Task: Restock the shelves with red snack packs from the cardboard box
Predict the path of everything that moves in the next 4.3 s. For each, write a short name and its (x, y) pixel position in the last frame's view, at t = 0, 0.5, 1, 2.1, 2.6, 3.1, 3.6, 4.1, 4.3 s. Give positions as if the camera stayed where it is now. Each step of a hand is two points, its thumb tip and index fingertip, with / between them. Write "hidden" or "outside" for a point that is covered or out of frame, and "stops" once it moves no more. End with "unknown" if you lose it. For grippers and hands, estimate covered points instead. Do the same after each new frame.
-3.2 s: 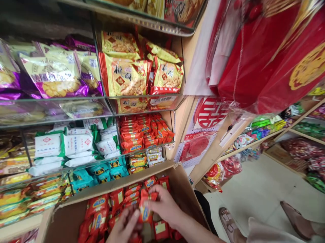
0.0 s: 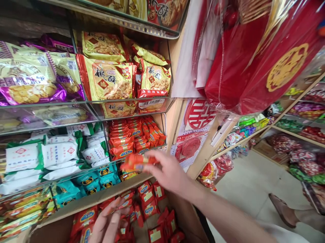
red snack pack: (137, 163) (137, 134) (138, 134) (140, 138) stops
red snack pack: hidden hidden hidden hidden hidden (125, 224) (150, 209) (137, 220) (140, 217)
right hand: (144, 165)/(142, 157) (138, 129)/(138, 131) (142, 130)/(138, 127) (140, 199)/(142, 195) unknown

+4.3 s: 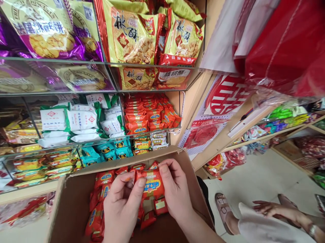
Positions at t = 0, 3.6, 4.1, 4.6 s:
red snack pack: (151, 183) (153, 116) stops
right hand: (162, 164)/(160, 169) (143, 178)/(148, 173) (154, 206)/(151, 204) (141, 194)/(147, 187)

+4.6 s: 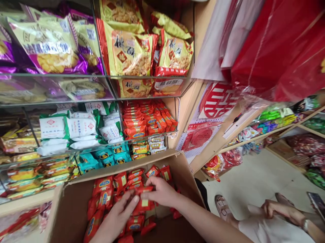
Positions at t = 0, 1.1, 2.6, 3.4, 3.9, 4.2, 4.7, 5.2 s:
red snack pack: (145, 200) (148, 184) (159, 130) (148, 117) (152, 116) (153, 115) hidden hidden
left hand: (138, 199)/(138, 193) (138, 187)/(134, 178) (145, 147)/(144, 129) (146, 131)/(139, 117) (148, 118)/(148, 113) (148, 119)/(146, 116) (157, 124)/(154, 110) (148, 125)/(141, 110)
right hand: (141, 201)/(146, 193) (155, 172)/(156, 183) (165, 135)/(164, 129) (153, 115)/(151, 112) (155, 122)/(152, 108) (159, 122)/(159, 118) (159, 121)/(158, 117) (152, 121)/(149, 116)

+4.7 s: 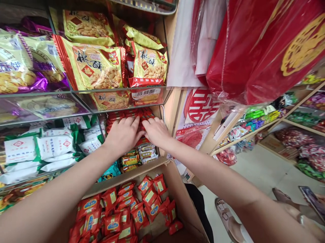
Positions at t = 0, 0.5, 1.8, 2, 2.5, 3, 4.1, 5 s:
red snack pack: hidden hidden hidden hidden hidden hidden (133, 209) (125, 225)
left hand: (143, 134)/(139, 119) (135, 135)/(126, 120) (137, 141)/(130, 125) (141, 140)/(132, 121) (140, 136)/(131, 121) (144, 213)/(155, 202) (132, 216)/(129, 209) (112, 215)/(113, 222)
right hand: (145, 130)/(145, 126) (138, 131)/(135, 125) (139, 131)/(138, 129) (138, 135)/(133, 121) (138, 137)/(135, 125) unknown

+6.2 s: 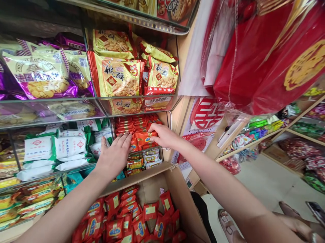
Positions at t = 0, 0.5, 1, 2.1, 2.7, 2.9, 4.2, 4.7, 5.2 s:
red snack pack: hidden hidden hidden hidden (139, 215) (141, 223) (141, 215) (134, 216) (139, 214)
left hand: (130, 146)/(132, 134) (131, 146)/(132, 134) (130, 146)/(132, 133) (137, 231)/(149, 223) (132, 224)/(129, 209) (142, 230)/(141, 221) (138, 224)/(133, 203) (140, 222)/(131, 202) (136, 216)/(132, 210)

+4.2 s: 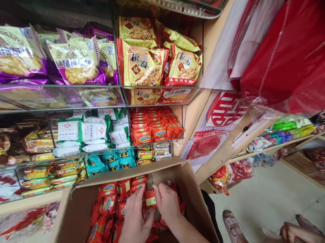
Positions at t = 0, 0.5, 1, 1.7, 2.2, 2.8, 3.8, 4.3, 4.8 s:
red snack pack: (150, 200) (144, 199) (148, 198) (165, 150) (156, 134) (158, 133) stops
red snack pack: (173, 188) (173, 188) (173, 188) (173, 188) (173, 188) (173, 188) hidden hidden (163, 196)
left hand: (148, 206)/(143, 188) (151, 204)/(142, 186) (146, 200)/(143, 194) (144, 183)/(147, 177) (149, 137)/(151, 125) (155, 138)/(156, 126) (157, 149)/(161, 135) (147, 218)/(151, 210) (146, 210)/(147, 199)
right hand: (155, 186)/(155, 196) (154, 187)/(151, 191) (149, 198)/(152, 193) (166, 158)/(165, 147) (159, 134)/(155, 128) (163, 137)/(160, 127) (161, 203)/(160, 195) (159, 212)/(159, 200) (160, 197)/(160, 195)

